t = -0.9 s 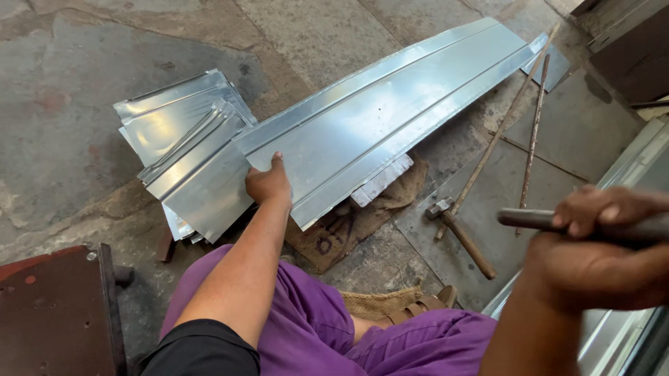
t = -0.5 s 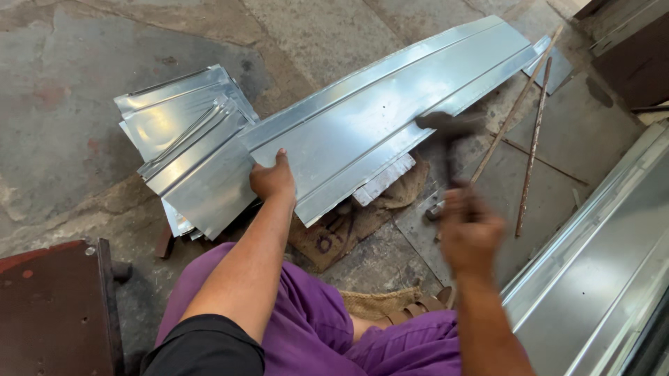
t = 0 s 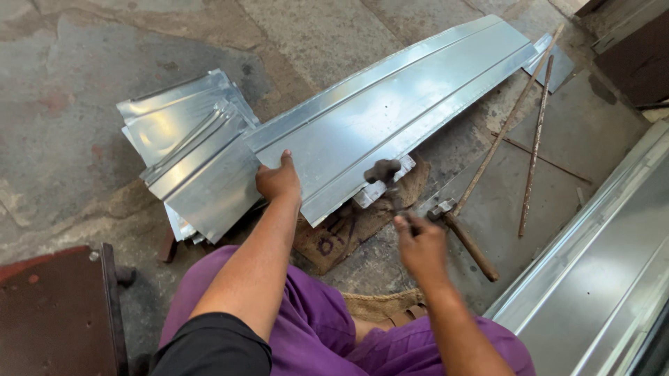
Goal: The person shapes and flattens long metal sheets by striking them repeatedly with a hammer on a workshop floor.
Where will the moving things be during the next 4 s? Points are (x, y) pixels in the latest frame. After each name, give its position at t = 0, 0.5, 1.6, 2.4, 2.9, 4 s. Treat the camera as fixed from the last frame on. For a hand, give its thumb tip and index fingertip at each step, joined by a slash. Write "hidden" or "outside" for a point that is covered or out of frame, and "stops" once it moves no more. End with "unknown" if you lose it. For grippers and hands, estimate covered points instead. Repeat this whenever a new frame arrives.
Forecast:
ball-peen hammer with dark handle: (399, 204) (524, 225) (606, 223) (547, 233) (605, 229) (498, 159)
left hand: (287, 152)/(278, 166) (291, 151)/(280, 163) (299, 149)/(283, 162) (304, 149)/(286, 157) (307, 146)/(289, 156) (311, 142)/(294, 157)
right hand: (396, 218)/(397, 215) (467, 221)/(459, 212) (616, 223)/(573, 214) (488, 230)/(483, 213) (604, 248)/(588, 216) (501, 216)/(508, 194)

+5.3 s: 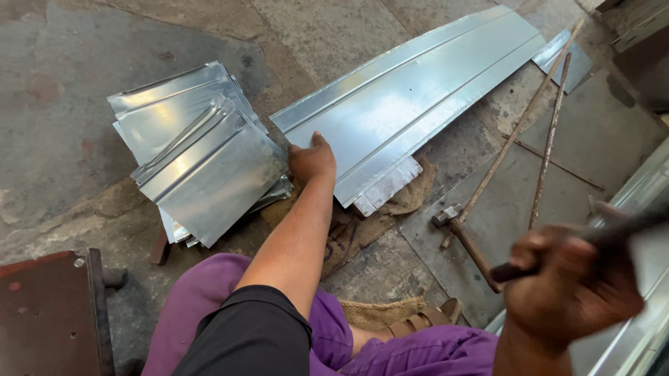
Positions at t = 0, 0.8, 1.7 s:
long ribbed metal sheet: (406, 99) (410, 101) (422, 143)
ball-peen hammer with dark handle: (601, 240) (397, 230) (394, 274)
left hand: (318, 134)/(297, 149) (315, 130)/(298, 146) (296, 187)/(284, 183)
right hand: (563, 253)/(561, 231) (393, 250)/(403, 229) (390, 262)/(405, 256)

